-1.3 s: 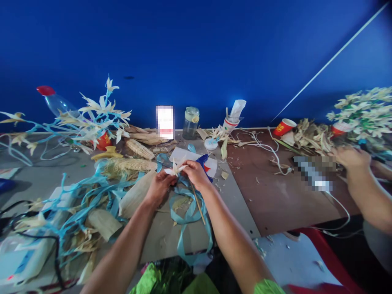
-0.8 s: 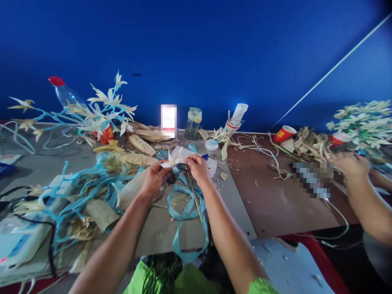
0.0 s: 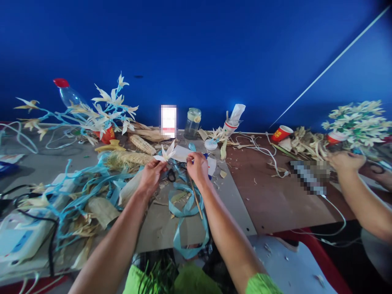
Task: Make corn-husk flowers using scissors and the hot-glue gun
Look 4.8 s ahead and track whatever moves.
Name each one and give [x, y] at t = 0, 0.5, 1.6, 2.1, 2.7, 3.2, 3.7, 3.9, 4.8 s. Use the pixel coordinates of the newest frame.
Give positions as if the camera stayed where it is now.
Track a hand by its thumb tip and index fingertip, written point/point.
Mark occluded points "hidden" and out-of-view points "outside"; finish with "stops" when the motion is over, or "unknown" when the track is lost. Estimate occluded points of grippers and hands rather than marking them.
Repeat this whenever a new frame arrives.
blue hot-glue gun: [206, 163] [194, 163] [205, 159] [199, 164] [200, 165] [200, 166] [199, 165] [200, 166] [203, 164]
right hand: [188, 159]/[186, 156] [195, 158]/[201, 151] [207, 162]/[208, 159] [205, 166]/[194, 161] [207, 165]/[194, 171] [206, 163]/[195, 170] [204, 162]/[194, 171] [205, 161]/[195, 170] [206, 160]/[196, 168]

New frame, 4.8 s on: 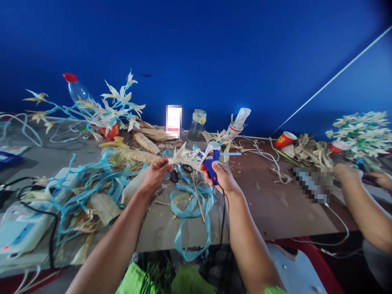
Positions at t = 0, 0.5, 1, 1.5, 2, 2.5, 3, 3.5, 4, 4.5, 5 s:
blue hot-glue gun: [211, 165] [210, 165] [210, 165] [211, 166] [206, 159] [202, 165] [203, 166] [205, 166] stops
right hand: [212, 162]/[201, 169] [213, 162]/[202, 168] [212, 162]/[202, 170] [214, 162]/[202, 170] [203, 164]/[207, 162] [204, 163]/[205, 160] [183, 153]/[181, 157] [187, 154]/[185, 157] [187, 156]/[184, 160] [185, 158]/[182, 161] [188, 156]/[186, 161]

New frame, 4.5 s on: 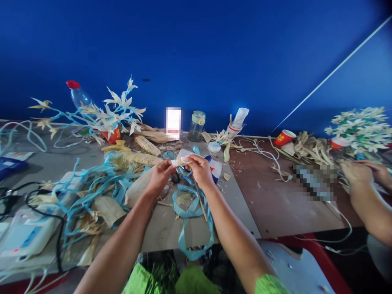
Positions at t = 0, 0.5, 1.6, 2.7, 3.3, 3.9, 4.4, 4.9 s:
right hand: [186, 158]/[183, 162] [189, 157]/[188, 162] [190, 157]/[188, 161] [182, 163]/[182, 163] [178, 164]/[180, 165] [180, 167]/[178, 166] [189, 163]/[185, 157] [200, 151]/[198, 152]

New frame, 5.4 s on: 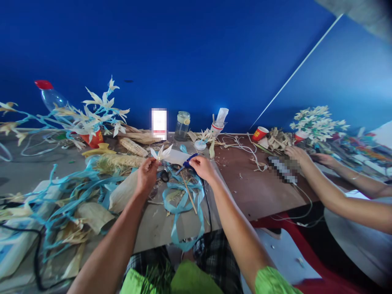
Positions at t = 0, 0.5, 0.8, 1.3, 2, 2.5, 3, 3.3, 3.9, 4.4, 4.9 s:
black-handled scissors: [165, 175] [165, 175] [165, 175] [165, 175] [165, 173] [170, 169] [185, 159] [186, 161] [196, 172] stops
left hand: [160, 162]/[160, 164] [164, 163]/[165, 165] [161, 161]/[164, 164] [160, 161]/[163, 163] [156, 160]/[159, 164] stops
right hand: [191, 162]/[190, 163] [181, 158]/[179, 160] [190, 163]/[187, 164] [193, 168]/[189, 170] [165, 174]/[169, 167] [172, 173]/[173, 163] [186, 159]/[181, 157] [186, 167]/[180, 162] [193, 177]/[186, 171] [192, 179]/[185, 175] [193, 179]/[185, 176]

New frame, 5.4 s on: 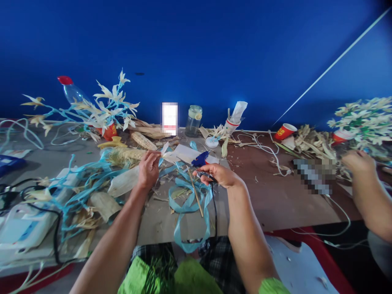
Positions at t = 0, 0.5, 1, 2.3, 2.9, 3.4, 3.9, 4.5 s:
white corn-husk flower: [165, 152] [166, 151] [161, 150] [159, 148] [159, 148] [159, 147] [165, 150] [170, 162]
black-handled scissors: [202, 174] [203, 174] [191, 165] [172, 174] [171, 179] [176, 178] stops
long light-blue ribbon: [190, 207] [190, 207] [190, 207] [190, 207] [190, 207] [190, 208] [196, 174] [194, 169]
left hand: [160, 156]/[163, 159] [160, 157]/[163, 159] [159, 156]/[160, 154] [161, 156]/[161, 158] [159, 155]/[163, 158] [164, 156]/[161, 156] [166, 159]/[166, 159] [168, 170]/[170, 170]
right hand: [199, 179]/[193, 176] [200, 179]/[196, 175] [191, 170]/[191, 165] [175, 173]/[181, 170] [173, 169]/[178, 168] [180, 184]/[177, 179] [209, 134]/[201, 131] [203, 126]/[194, 122]

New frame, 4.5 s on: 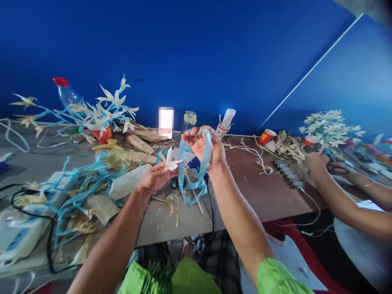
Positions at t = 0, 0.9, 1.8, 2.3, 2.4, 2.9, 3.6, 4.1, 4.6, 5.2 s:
white corn-husk flower: [171, 162] [149, 145] [163, 151] [164, 152] [167, 153] [169, 153] [170, 153] [173, 154] [171, 154] [166, 153]
long light-blue ribbon: [195, 167] [201, 155] [203, 158] stops
left hand: [170, 170]/[171, 170] [152, 154]/[152, 155] [164, 159]/[162, 160] [166, 160]/[164, 161] [167, 161]/[165, 161] [168, 160]/[168, 160] [170, 162]/[168, 163] [172, 163]/[171, 165] [172, 163]/[170, 160] [168, 162]/[167, 162]

